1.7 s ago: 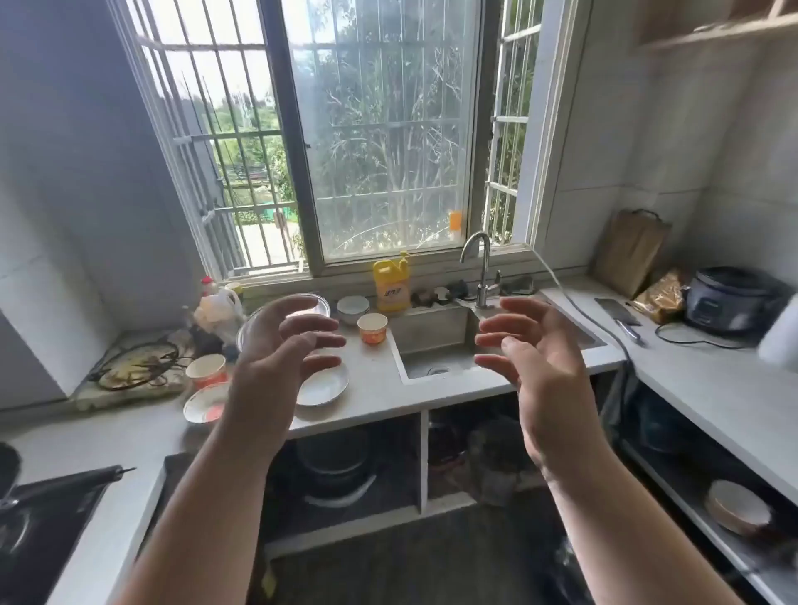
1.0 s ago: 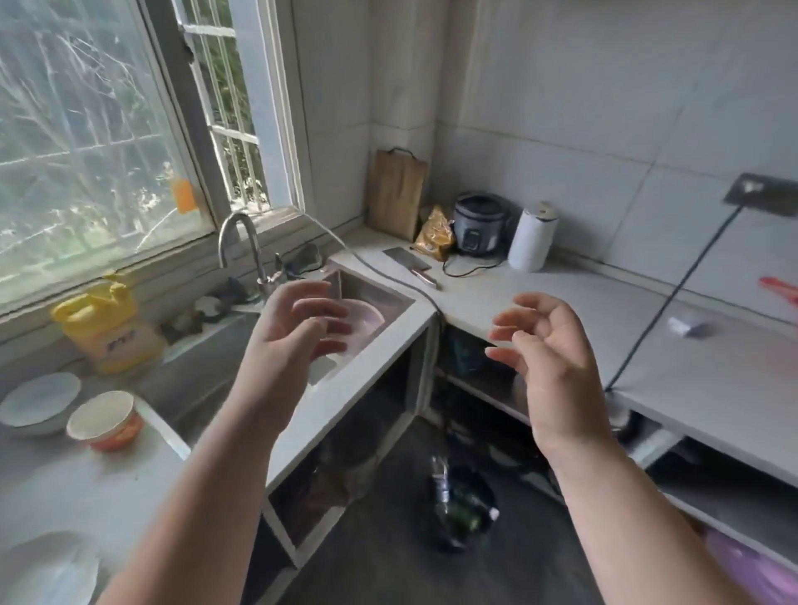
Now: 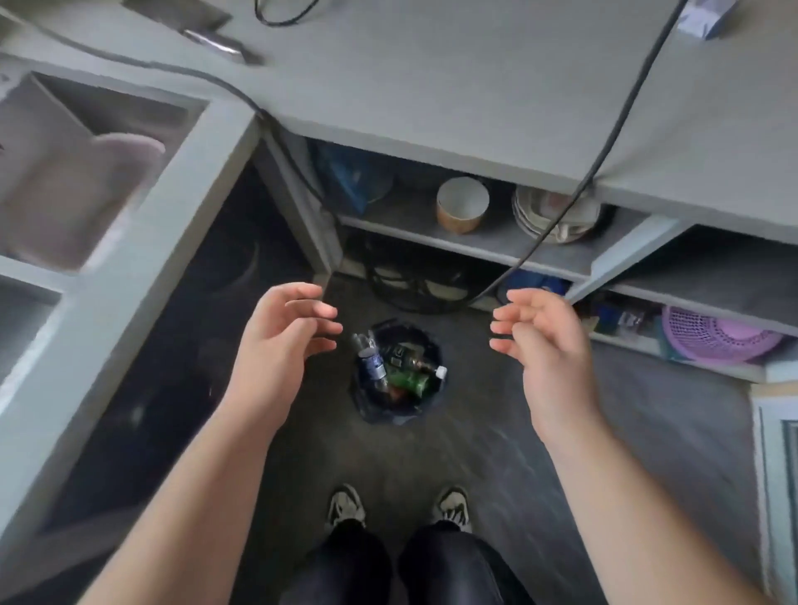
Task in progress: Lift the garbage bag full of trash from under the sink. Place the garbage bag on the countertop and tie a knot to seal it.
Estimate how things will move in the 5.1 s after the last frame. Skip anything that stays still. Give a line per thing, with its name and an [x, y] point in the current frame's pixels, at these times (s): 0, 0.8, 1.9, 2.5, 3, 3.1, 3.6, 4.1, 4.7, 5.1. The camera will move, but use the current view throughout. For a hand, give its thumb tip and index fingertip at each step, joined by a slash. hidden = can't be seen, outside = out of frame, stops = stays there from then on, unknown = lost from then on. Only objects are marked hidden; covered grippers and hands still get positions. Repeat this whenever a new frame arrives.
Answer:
blue garbage bag full of bottles: [398, 372] [398, 372] [398, 372] [404, 372] [399, 364] [398, 360] [400, 339] [402, 311] [310, 99] outside
left hand: [312, 330]/[323, 295] [345, 373]/[344, 362] [350, 351]/[358, 353] [355, 358]/[359, 353] [339, 347]/[343, 340] [337, 346]/[339, 337] [306, 314]/[314, 307] outside/[28, 30] unknown
right hand: [518, 333]/[509, 298] [446, 341]/[442, 334] [444, 346]/[431, 345] [452, 359]/[445, 367] [446, 352]/[443, 336] [449, 348]/[446, 330] [488, 321]/[486, 315] outside unknown

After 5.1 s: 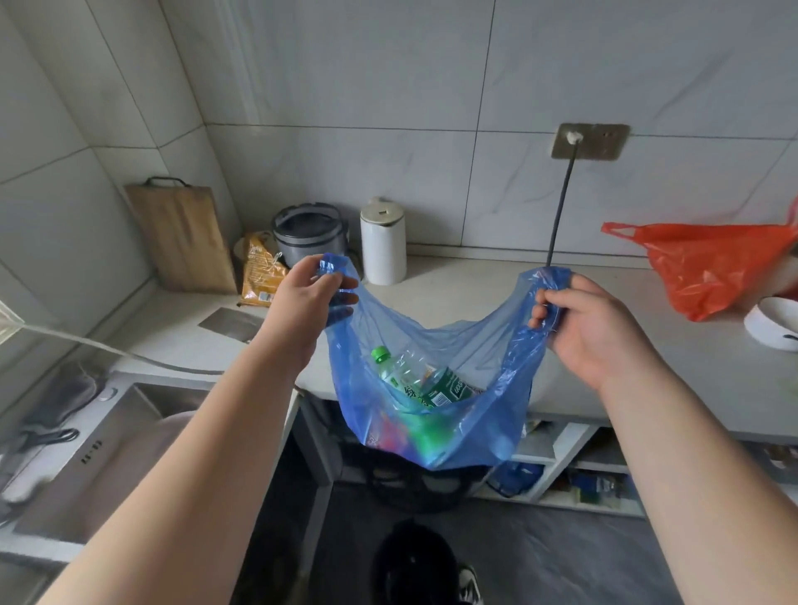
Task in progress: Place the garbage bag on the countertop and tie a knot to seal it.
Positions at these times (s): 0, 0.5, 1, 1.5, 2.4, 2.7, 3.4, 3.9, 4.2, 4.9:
blue garbage bag full of bottles: [433, 387] [442, 299] [434, 280] [421, 275] [425, 296] [424, 299] [424, 305] [422, 313] stops
left hand: [334, 273]/[345, 261] [380, 240]/[387, 231] [411, 226]/[419, 223] [412, 215]/[418, 207] [414, 243]/[424, 235] [429, 268]/[433, 258] [427, 273]/[429, 244] [390, 283]/[388, 276] [390, 287]/[408, 290] [420, 280]/[432, 282]
right hand: [542, 297]/[540, 280] [487, 264]/[484, 249] [450, 227]/[454, 233] [457, 211]/[455, 221] [446, 237]/[454, 244] [443, 242]/[435, 240] [442, 278]/[436, 267] [466, 295]/[456, 286] [468, 294]/[462, 288] [453, 282]/[439, 275]

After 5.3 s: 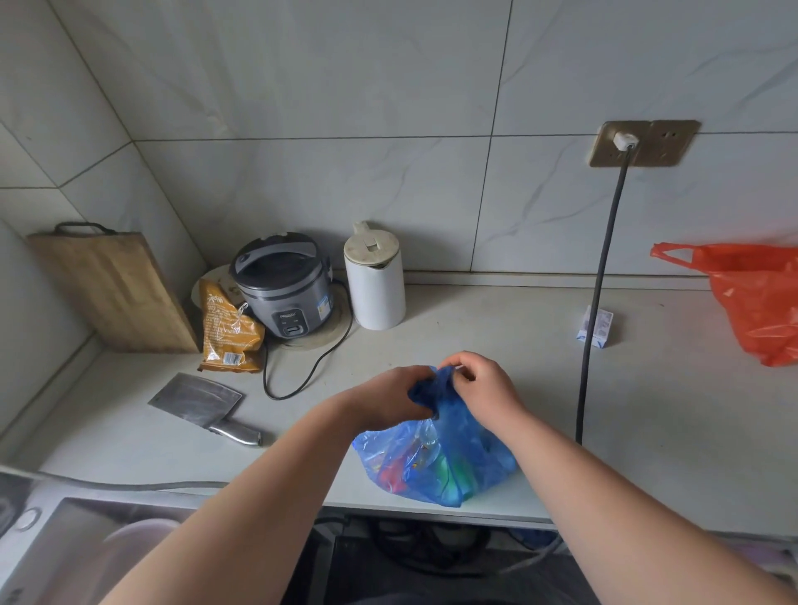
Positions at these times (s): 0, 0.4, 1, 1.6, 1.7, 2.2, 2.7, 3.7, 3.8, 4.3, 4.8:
blue garbage bag full of bottles: [435, 449] [437, 455] [432, 457] [435, 445] [434, 445] [429, 445] [429, 446] [433, 435] [432, 435] [429, 425] [425, 421]
left hand: [434, 412]/[441, 395] [430, 401]/[427, 375] [420, 389]/[428, 383] [417, 385]/[425, 385] [418, 387]/[423, 385] [420, 382]/[431, 386] [428, 394]/[440, 392] [367, 389]/[383, 387] [363, 392]/[378, 390] [351, 378]/[363, 376] [352, 374]/[362, 372]
right hand: [456, 375]/[440, 372] [445, 381]/[438, 380] [429, 408]/[431, 364] [455, 386]/[462, 374] [455, 391]/[466, 376] [437, 395]/[438, 403] [447, 401]/[445, 382] [491, 424]/[487, 422] [495, 427]/[489, 430] [504, 417]/[498, 419] [511, 408]/[502, 410]

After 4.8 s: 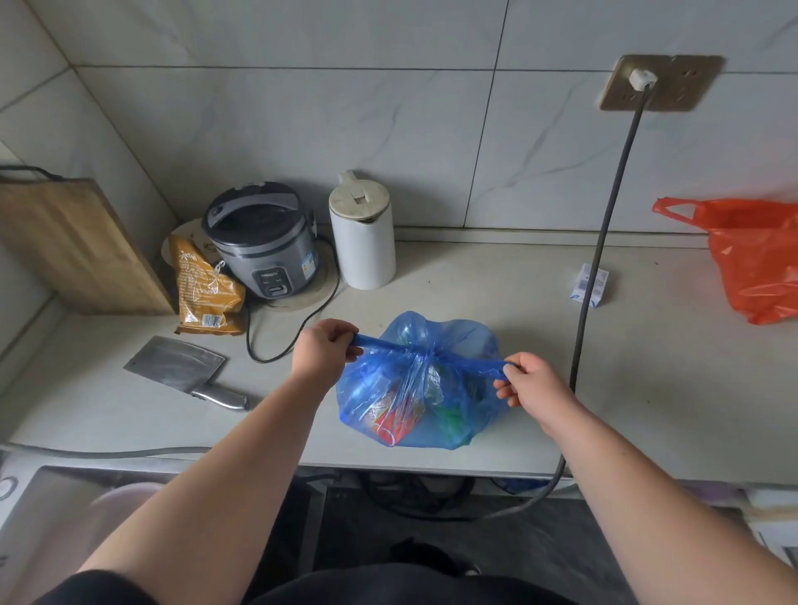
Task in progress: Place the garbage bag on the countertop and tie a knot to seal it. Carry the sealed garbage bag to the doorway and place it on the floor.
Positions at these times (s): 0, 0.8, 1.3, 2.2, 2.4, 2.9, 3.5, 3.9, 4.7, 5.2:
blue garbage bag full of bottles: [420, 384] [432, 408] [418, 400] [440, 460] [501, 534] outside hidden hidden hidden hidden
left hand: [343, 337]/[354, 335] [404, 324]/[410, 323] [424, 344]/[433, 337] [445, 341]/[465, 342] [509, 378]/[535, 382] outside unknown
right hand: [509, 370]/[500, 372] [457, 340]/[446, 331] [435, 358]/[444, 330] [546, 385]/[549, 368] [637, 458]/[643, 445] outside unknown

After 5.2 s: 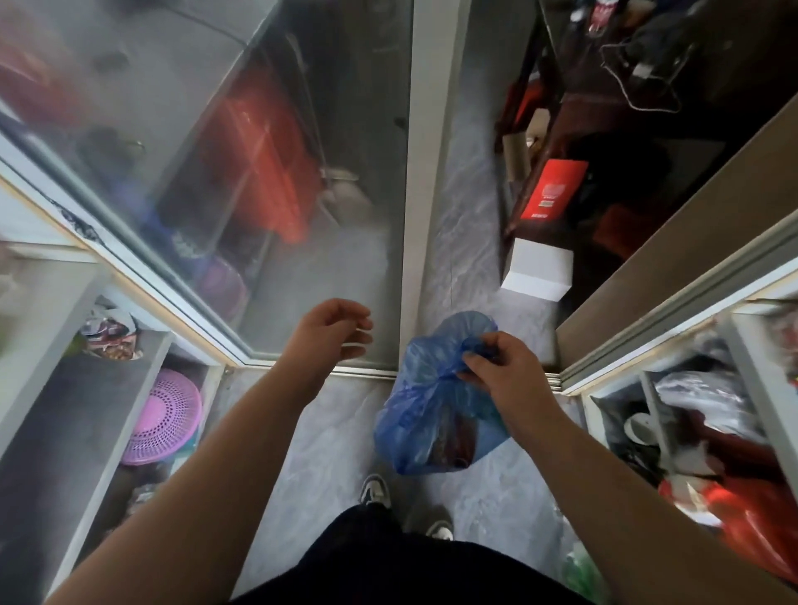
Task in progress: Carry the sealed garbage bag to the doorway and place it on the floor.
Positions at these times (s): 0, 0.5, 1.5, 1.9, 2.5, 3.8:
blue garbage bag full of bottles: [439, 399] [472, 327] [536, 264] [516, 265] [479, 287] [414, 318]
left hand: [351, 329]/[367, 318] [398, 289]/[414, 282] [490, 269]/[496, 261] [482, 287]/[486, 276] [464, 315]/[463, 308] [435, 333]/[432, 327]
right hand: [467, 351]/[471, 346] [511, 293]/[513, 287] [543, 257]/[543, 249] [518, 269]/[513, 266] [476, 287]/[470, 287] [429, 316]/[418, 311]

